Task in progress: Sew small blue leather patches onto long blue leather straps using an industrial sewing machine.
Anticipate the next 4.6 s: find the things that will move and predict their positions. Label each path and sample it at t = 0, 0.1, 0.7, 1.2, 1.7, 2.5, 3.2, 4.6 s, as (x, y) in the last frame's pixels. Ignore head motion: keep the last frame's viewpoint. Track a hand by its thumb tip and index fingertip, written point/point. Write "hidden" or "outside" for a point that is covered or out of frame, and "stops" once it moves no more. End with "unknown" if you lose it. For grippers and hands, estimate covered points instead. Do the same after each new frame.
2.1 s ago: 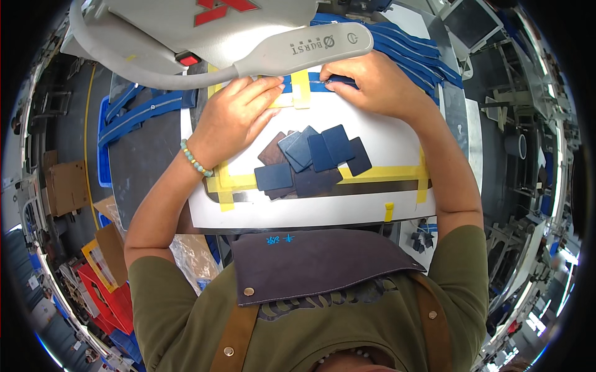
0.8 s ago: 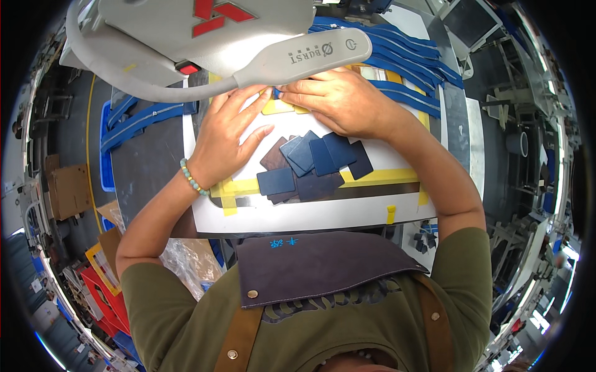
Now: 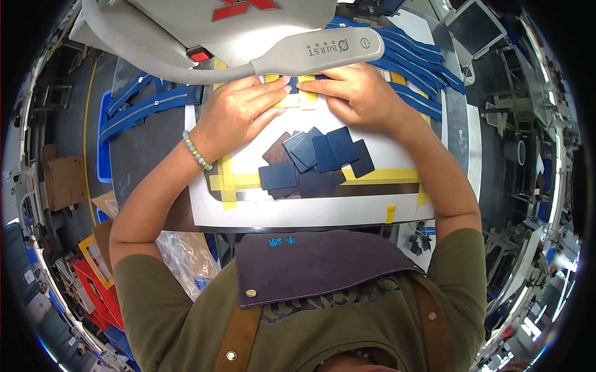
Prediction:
left hand: (280, 112)/(283, 92) (281, 112)/(284, 93) (276, 113)/(282, 94) (266, 114)/(280, 96) (261, 113)/(281, 100) (260, 115)/(279, 102) (266, 113)/(281, 96) (264, 111)/(278, 98)
right hand: (329, 95)/(305, 87) (328, 97)/(302, 90) (322, 100)/(302, 92) (323, 101)/(305, 93) (324, 103)/(306, 94) (325, 102)/(305, 94) (317, 108)/(312, 94) (325, 114)/(314, 97)

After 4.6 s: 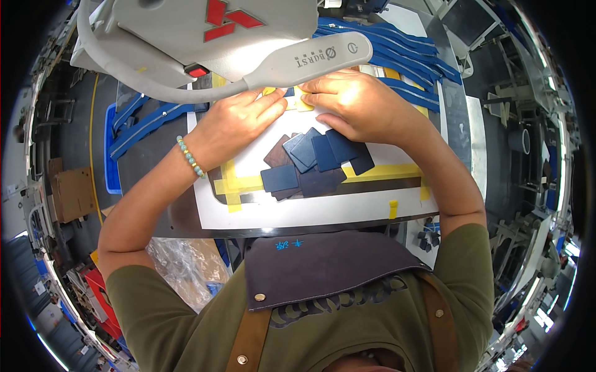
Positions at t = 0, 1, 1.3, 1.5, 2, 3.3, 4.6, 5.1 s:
long blue zipper strap: (391, 86) (386, 74) (394, 71) (393, 71) (314, 103) (209, 168) (137, 135) (153, 130)
blue leather patch: (290, 91) hidden hidden hidden (284, 91) (245, 110) (189, 102) (192, 99)
left hand: (264, 118)/(277, 104) (250, 106)/(256, 102) (255, 104)/(261, 91) (256, 102)/(261, 83) (266, 112)/(272, 82) (240, 138)/(271, 85) (80, 171)/(100, 147) (85, 144)/(84, 132)
right hand: (324, 117)/(311, 101) (323, 113)/(316, 94) (326, 87)/(321, 70) (329, 83)/(325, 65) (325, 120)/(331, 113) (299, 106)/(293, 89) (322, 105)/(302, 84) (354, 148)/(341, 128)

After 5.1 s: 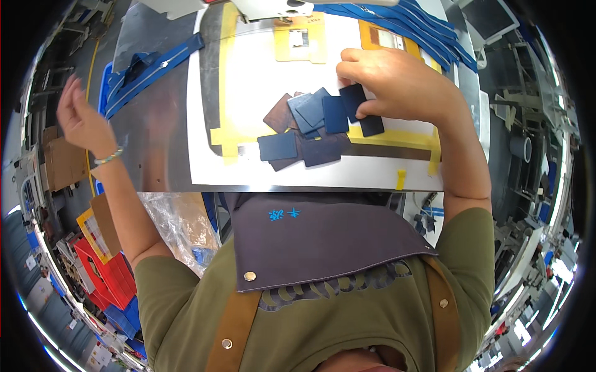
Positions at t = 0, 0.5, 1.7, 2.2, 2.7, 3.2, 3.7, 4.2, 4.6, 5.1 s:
dark navy leather patch: (354, 101) (359, 57) (286, 34) (293, 35) (304, 36) (307, 37) (297, 37) (303, 37) (293, 35) (299, 32)
dark purple leather patch: (322, 151) (328, 148) (345, 129) stops
left hand: (76, 90)/(77, 79) (319, 174)/(361, 135) (266, 50)/(276, 41) (273, 60)/(288, 46) (280, 54)/(290, 46) (278, 58)/(291, 48) (282, 32)/(270, 48) (291, 30)/(280, 43) (276, 33)/(262, 51) (288, 35)/(277, 44)
right hand: (364, 106)/(352, 82) (368, 56)/(374, 46) (322, 54)/(333, 52) (333, 46)/(323, 41) (332, 52)/(319, 45) (324, 56)/(312, 47) (340, 47)/(324, 45) (327, 49)/(309, 44) (318, 55)/(295, 44) (311, 56)/(297, 48)

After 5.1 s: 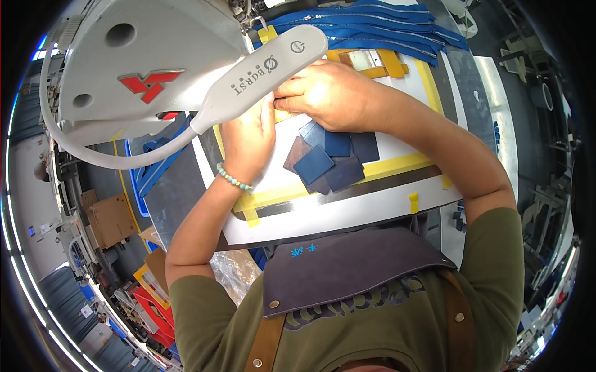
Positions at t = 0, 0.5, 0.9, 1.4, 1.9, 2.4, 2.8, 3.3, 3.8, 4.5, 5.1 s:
long blue zipper strap: hidden hidden hidden hidden hidden (373, 17) outside (337, 58) (343, 72) (342, 74) (337, 77)
left hand: (269, 95)/(264, 106) (271, 125)/(264, 127) (286, 128)/(273, 127) (284, 137)/(271, 137) (288, 133)/(289, 127) (293, 129)/(301, 101) (283, 124)/(289, 88) (270, 119)/(275, 83) (281, 127)/(279, 106) (284, 128)/(277, 108) (282, 124)/(278, 110)
right hand: (296, 110)/(281, 105) (303, 62)/(273, 44) (293, 16)/(275, 18) (315, 79)/(288, 79) (345, 20)/(340, 12) (325, 25)/(328, 20) unknown

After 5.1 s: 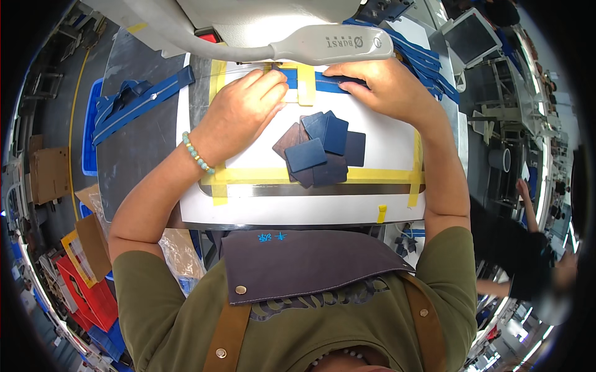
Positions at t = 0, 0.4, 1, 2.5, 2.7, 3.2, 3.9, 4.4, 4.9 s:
long blue zipper strap: (349, 84) (392, 84) stops
left hand: (280, 107)/(282, 92) (278, 108)/(284, 86) (262, 116)/(271, 82) (270, 110)/(278, 91) (269, 108)/(276, 91) (275, 108)/(281, 89) (258, 107)/(279, 92) (266, 113)/(281, 94) (261, 109)/(280, 92)
right hand: (346, 87)/(333, 73) (321, 101)/(298, 91) (318, 102)/(294, 92) (323, 102)/(304, 86) (325, 102)/(307, 87) (324, 104)/(306, 91) (327, 104)/(310, 91) (329, 109)/(305, 93) (332, 106)/(309, 92)

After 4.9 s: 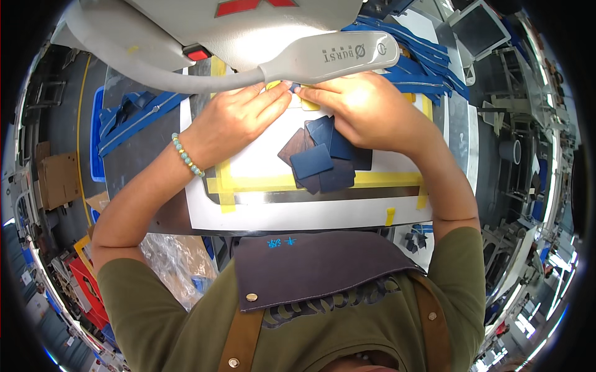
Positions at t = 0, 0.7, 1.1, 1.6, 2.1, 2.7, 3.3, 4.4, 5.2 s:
long blue zipper strap: (402, 86) (409, 82) (413, 83) (408, 80) (410, 78) (413, 77) (259, 172) (144, 99) (144, 99)
dark navy leather patch: (294, 87) (296, 84) (294, 82) (286, 80) hidden hidden (281, 115) (195, 76) (195, 76)
deep blue leather patch: (342, 145) (342, 145) (342, 145) (342, 145) (342, 145) (342, 145) (342, 145) (349, 141) (347, 115)
left hand: (264, 115)/(283, 97) (265, 108)/(284, 94) (264, 109)/(284, 93) (263, 107)/(283, 91) (258, 108)/(278, 86) (258, 107)/(270, 79) (286, 142)/(275, 106) (54, 154)/(37, 154) (293, 358)/outside
right hand: (338, 110)/(313, 97) (353, 113)/(324, 98) (349, 111)/(318, 95) (348, 113)/(318, 97) (341, 94)/(320, 81) (344, 80)/(340, 62) (307, 215)/(293, 191) (360, 150)/(359, 129) (365, 128)/(360, 116)

